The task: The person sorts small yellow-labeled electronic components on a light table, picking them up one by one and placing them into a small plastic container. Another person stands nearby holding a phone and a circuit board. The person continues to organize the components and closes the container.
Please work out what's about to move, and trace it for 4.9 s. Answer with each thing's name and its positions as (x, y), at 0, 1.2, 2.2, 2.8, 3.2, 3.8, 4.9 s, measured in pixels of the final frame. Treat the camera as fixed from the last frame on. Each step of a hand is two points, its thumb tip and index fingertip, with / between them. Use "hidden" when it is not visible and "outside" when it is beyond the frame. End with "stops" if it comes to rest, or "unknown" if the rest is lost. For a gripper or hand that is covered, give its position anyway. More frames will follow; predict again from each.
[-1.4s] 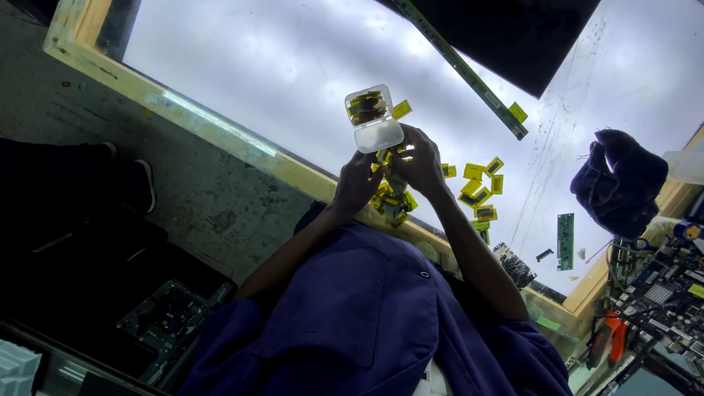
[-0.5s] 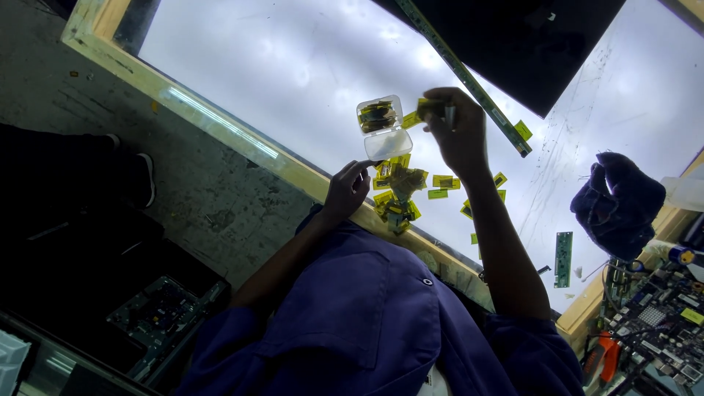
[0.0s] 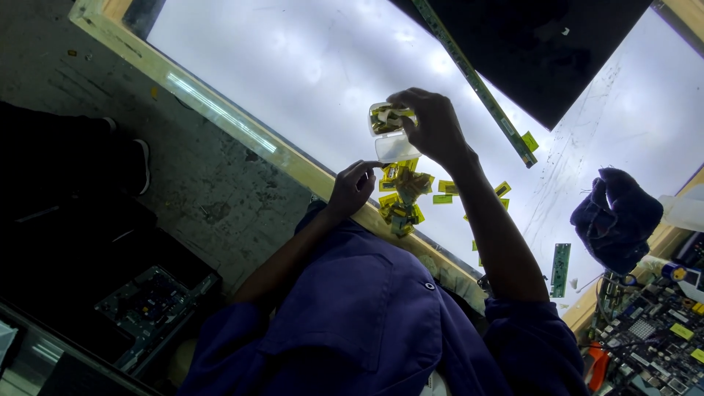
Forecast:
bunch of yellow film chips: hidden hidden (405, 195) (405, 183) (404, 184) (458, 162) hidden
left hand: (373, 177)/(382, 166) (373, 176)/(383, 169) (397, 210)/(401, 179) (404, 201)/(399, 180) (399, 200)/(398, 180) (389, 184)/(390, 171) (381, 179)/(385, 173)
right hand: (402, 117)/(389, 103) (404, 120)/(399, 127) (397, 212)/(420, 167) (405, 198)/(412, 165) (397, 193)/(404, 169) (464, 162)/(469, 149) (433, 101)/(424, 97)

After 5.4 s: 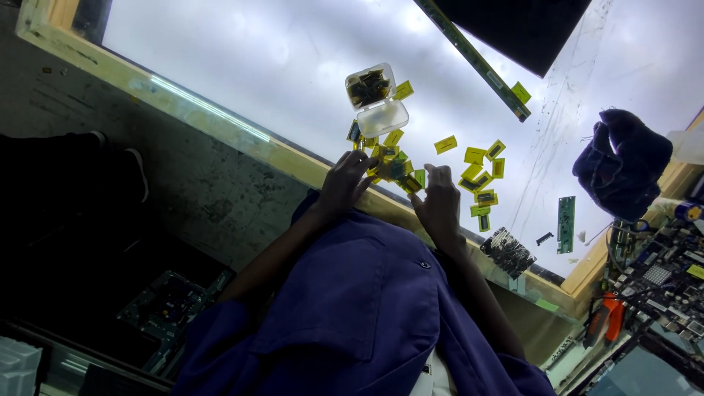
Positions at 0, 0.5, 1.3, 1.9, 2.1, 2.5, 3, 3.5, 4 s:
bunch of yellow film chips: (396, 171) (390, 162) (389, 164) (426, 144) (394, 90) (357, 94) (360, 92) hidden hidden
left hand: (374, 178)/(377, 162) (384, 185)/(385, 161) (383, 177)/(384, 159) (360, 157)/(360, 145) (357, 157)/(360, 146) (357, 158)/(360, 148) (356, 158)/(359, 148) (339, 145)/(343, 132) (371, 162)/(371, 142)
right hand: (412, 197)/(426, 167) (389, 179)/(398, 145) (391, 164)/(396, 153) (424, 152)/(432, 134) (406, 95)/(401, 91) (372, 96)/(361, 94) (375, 88)/(373, 89) (433, 97)/(430, 89) (386, 153)/(389, 136)

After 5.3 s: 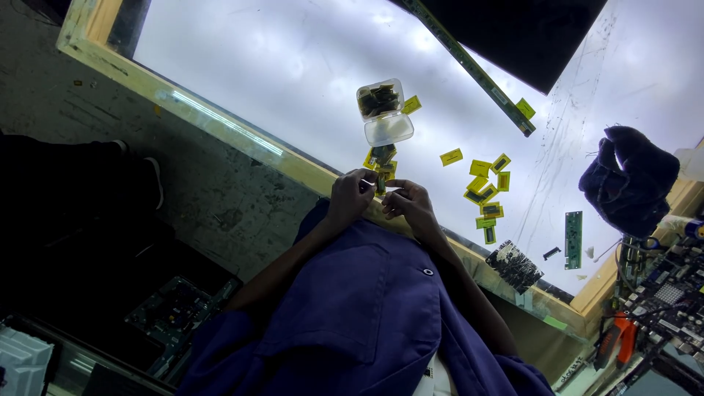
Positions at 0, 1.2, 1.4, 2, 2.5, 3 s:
yellow film chip: (381, 184) (393, 181) (426, 146) (379, 94) hidden hidden
left hand: (373, 187)/(375, 177) (369, 179)/(364, 160) (364, 172)/(363, 156) (364, 172)/(365, 157) (362, 166)/(366, 157) (374, 182)/(372, 161)
right hand: (388, 195)/(386, 185) (396, 184)/(400, 183) (432, 156)/(435, 152) (392, 98)/(385, 92) (431, 126)/(424, 125) (394, 188)/(391, 176)

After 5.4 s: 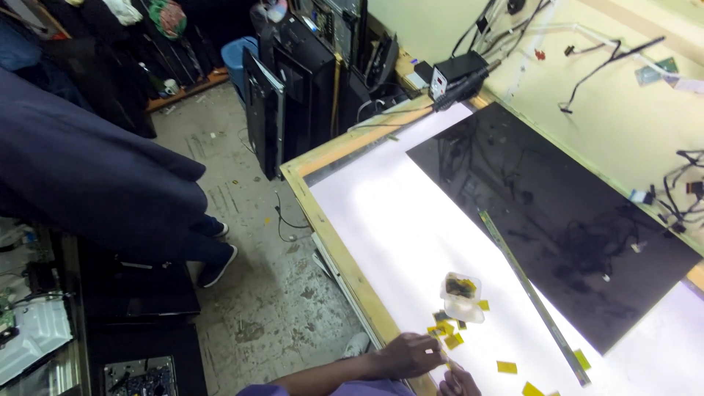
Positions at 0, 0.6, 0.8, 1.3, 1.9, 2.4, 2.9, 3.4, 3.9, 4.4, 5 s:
small clear hinged plastic container: (462, 297) (462, 297) (462, 297) (462, 297) (462, 297) (456, 301) (441, 277) stops
small stack of yellow film chips: hidden hidden hidden hidden hidden hidden hidden (465, 314) (467, 316) (461, 318) (491, 304)
left hand: (442, 356)/(444, 359) (453, 292)/(452, 290) (460, 290)/(458, 290) (460, 296)/(457, 297) (452, 289)/(452, 264) (449, 277)/(445, 278) (423, 262)/(421, 260) (428, 309)/(430, 310) stops
right hand: (451, 365)/(442, 358) (465, 372)/(467, 384) (467, 375)/(469, 386) unknown

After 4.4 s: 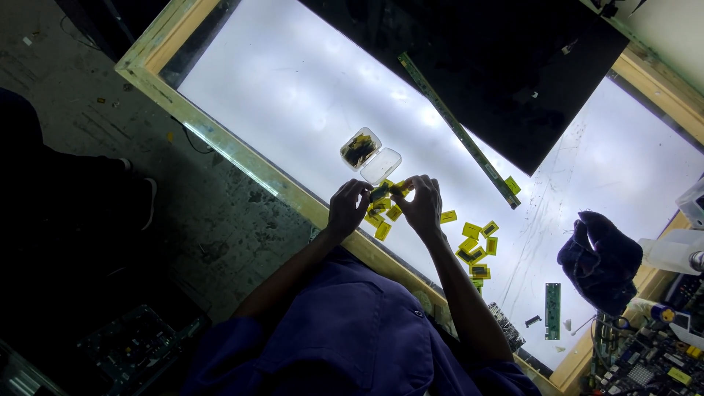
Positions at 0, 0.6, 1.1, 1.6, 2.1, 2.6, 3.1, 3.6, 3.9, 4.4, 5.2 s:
small stack of yellow film chips: (399, 190) (426, 169) (364, 144) (363, 146) hidden hidden hidden hidden hidden hidden hidden
right hand: (393, 198)/(404, 191) (420, 172)/(429, 170) (374, 152)/(368, 143) (368, 146)/(368, 147) (420, 188)/(424, 182) (396, 202)/(400, 196) (396, 193)/(397, 186) (388, 193)/(392, 186) (390, 195)/(392, 191) (387, 198)/(387, 186) (397, 200)/(398, 192)

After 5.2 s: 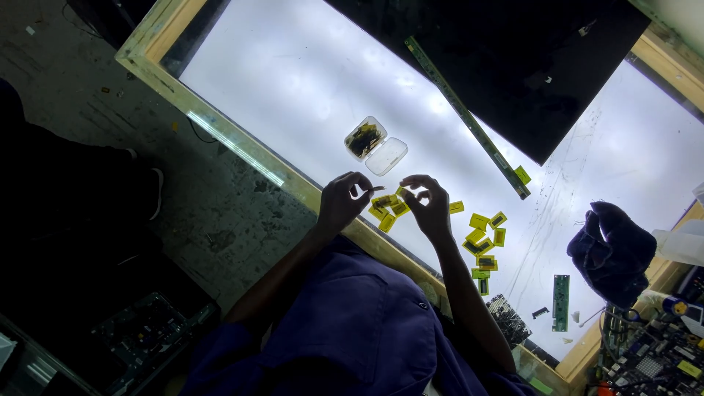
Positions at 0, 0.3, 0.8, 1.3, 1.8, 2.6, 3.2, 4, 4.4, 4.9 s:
dark and yellow film chip: (375, 189) (365, 134) (371, 135) hidden hidden hidden hidden hidden hidden hidden
left hand: (372, 195)/(369, 190) (360, 145)/(359, 135) (367, 139)/(368, 134) (367, 160)/(368, 162) (381, 217)/(380, 200) (387, 213)/(383, 203) (386, 212)/(385, 209) (374, 209)/(368, 176) (376, 209)/(375, 196) (376, 209)/(373, 201)
right hand: (401, 192)/(403, 184) (418, 204)/(418, 198) (428, 217)/(427, 212) (397, 212)/(409, 190) (408, 219)/(419, 202) (396, 217)/(398, 207) (394, 214)/(396, 204) (387, 205)/(391, 198) (389, 203)/(392, 198) (396, 197)/(400, 194)

